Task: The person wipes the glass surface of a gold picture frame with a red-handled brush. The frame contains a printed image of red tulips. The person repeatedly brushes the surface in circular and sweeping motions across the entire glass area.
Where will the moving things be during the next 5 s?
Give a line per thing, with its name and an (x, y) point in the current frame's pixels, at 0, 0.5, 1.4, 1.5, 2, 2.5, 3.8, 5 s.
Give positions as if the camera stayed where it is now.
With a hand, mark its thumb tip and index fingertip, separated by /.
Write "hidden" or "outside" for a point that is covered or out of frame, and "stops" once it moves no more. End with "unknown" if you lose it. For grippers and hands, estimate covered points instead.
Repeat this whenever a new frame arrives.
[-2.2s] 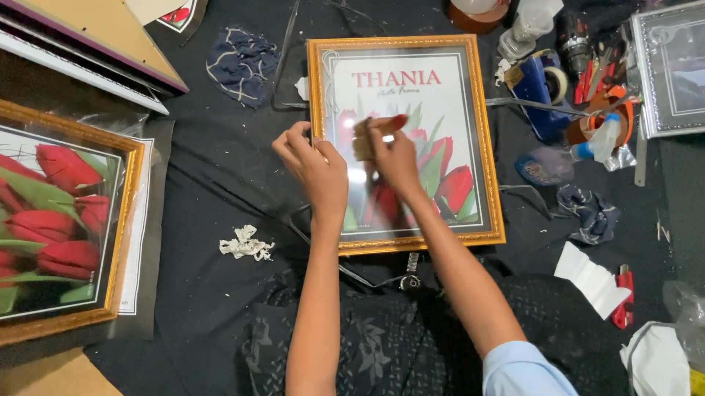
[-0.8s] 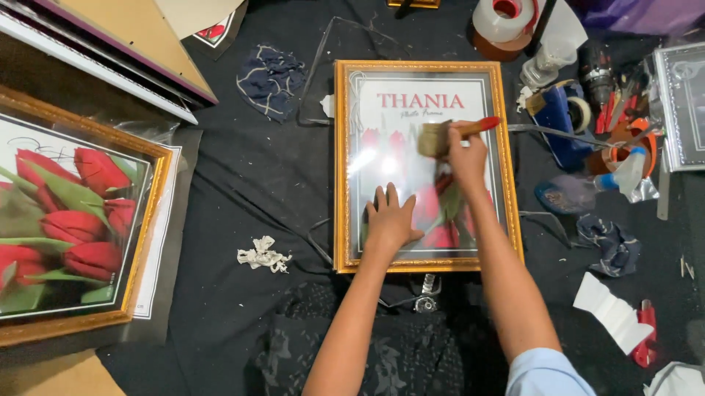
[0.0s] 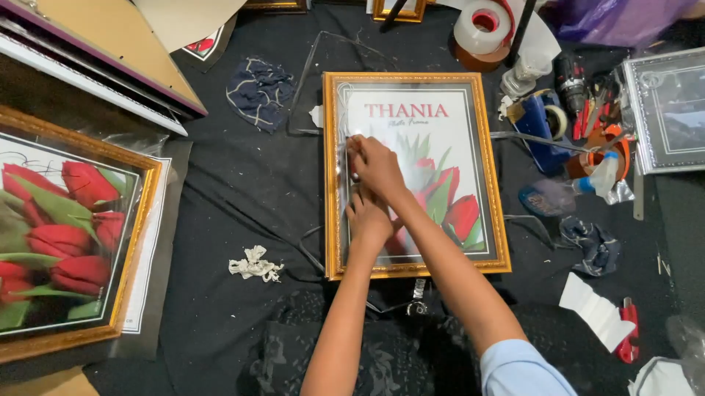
red-handled paint brush: (352, 147) (473, 135) (363, 124) (390, 126) (514, 130) (351, 122) (347, 109) (382, 106)
left hand: (394, 228)/(381, 196) (405, 223)/(383, 196) (394, 226)/(383, 197) (399, 224)/(383, 197) (405, 223)/(386, 197) (403, 224)/(386, 198) (405, 221)/(387, 200) (404, 217)/(388, 200)
right hand: (351, 153)/(350, 147) (472, 133)/(471, 129) (356, 124)/(358, 121) (386, 122)/(388, 119) (508, 137)/(511, 137) (341, 128)/(345, 129) (340, 119)/(338, 115) (383, 115)/(378, 98)

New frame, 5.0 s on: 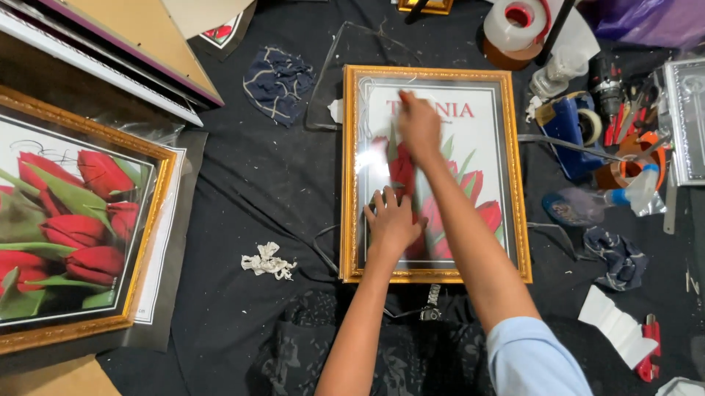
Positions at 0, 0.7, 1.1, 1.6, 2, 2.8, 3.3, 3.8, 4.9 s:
red-handled paint brush: (405, 103) (547, 93) (416, 99) (403, 80) (553, 75) (360, 72) (378, 276) (540, 266) (559, 244)
gold THANIA picture frame with tulip print: (433, 172) (433, 175) (435, 179) (436, 179) (434, 177) (434, 175) (439, 176) (439, 183) (441, 183)
left hand: (424, 221)/(407, 202) (424, 222)/(406, 202) (423, 224)/(408, 203) (419, 222)/(405, 205) (424, 220)/(405, 205) (389, 201)/(385, 185) (330, 172)/(332, 157) (356, 172)/(354, 161) (366, 171)/(355, 161)
right hand: (406, 113)/(402, 95) (539, 99)/(539, 101) (421, 107)/(414, 100) (394, 72)/(399, 71) (551, 79)/(553, 73) (359, 85)/(361, 75) (395, 285)/(378, 278) (528, 275)/(527, 276) (556, 234)/(552, 234)

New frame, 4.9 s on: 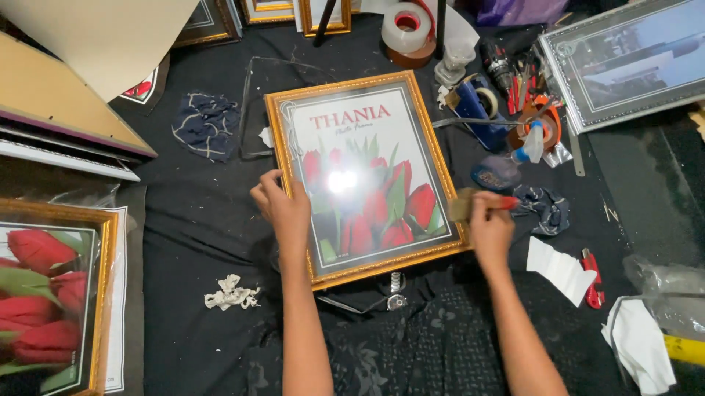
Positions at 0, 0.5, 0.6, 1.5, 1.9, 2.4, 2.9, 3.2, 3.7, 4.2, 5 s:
red-handled paint brush: (479, 205) (302, 252) (300, 248) (385, 203) (338, 193) (339, 196) (392, 212) (331, 190) (348, 194) (356, 202) (444, 227)
left hand: (292, 182)/(280, 175) (288, 181)/(276, 175) (279, 182)/(269, 178) (378, 216)/(380, 187) (360, 195)/(353, 181) (341, 206)/(341, 183) (419, 215)/(402, 213) (348, 188)/(343, 176) (355, 193)/(353, 179) (379, 203)/(371, 193) (461, 221)/(451, 225)
right hand: (473, 196)/(472, 198) (294, 264)/(291, 256) (285, 253)/(286, 254) (371, 213)/(377, 197) (407, 218)/(408, 195) (411, 199)/(408, 182) (435, 183)/(455, 165) (437, 184)/(452, 191) (447, 173)/(444, 181) (437, 180)/(443, 190) (444, 177)/(441, 193)

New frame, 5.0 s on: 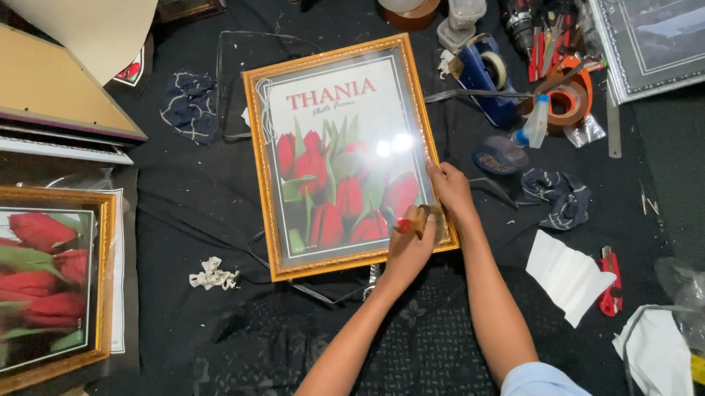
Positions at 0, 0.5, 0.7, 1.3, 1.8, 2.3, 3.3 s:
red-handled paint brush: (414, 222) (295, 251) (403, 241) (269, 256) (417, 250) (280, 216) (290, 184)
left hand: (431, 217)/(425, 220) (299, 258)/(291, 249) (402, 240)/(403, 231) (275, 269)/(267, 257) (432, 249)/(427, 244) (282, 232)/(278, 217) (295, 187)/(296, 183)

